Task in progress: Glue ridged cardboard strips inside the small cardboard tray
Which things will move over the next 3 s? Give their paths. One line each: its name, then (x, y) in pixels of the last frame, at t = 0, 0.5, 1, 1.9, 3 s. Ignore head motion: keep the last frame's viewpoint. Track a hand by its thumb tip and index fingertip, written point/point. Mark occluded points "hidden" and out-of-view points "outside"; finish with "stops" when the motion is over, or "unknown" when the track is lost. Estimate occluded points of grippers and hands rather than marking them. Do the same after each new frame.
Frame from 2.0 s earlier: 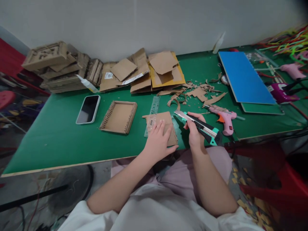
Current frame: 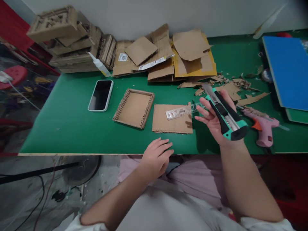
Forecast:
green and black utility knife: (225, 114) (210, 112) (211, 121) (214, 134) (210, 132)
left hand: (167, 155)/(175, 152) (179, 150)/(184, 142) (183, 152)/(188, 143) (185, 149)/(188, 134) (187, 148)/(189, 134)
right hand: (224, 110)/(220, 91) (210, 123)/(212, 98) unknown

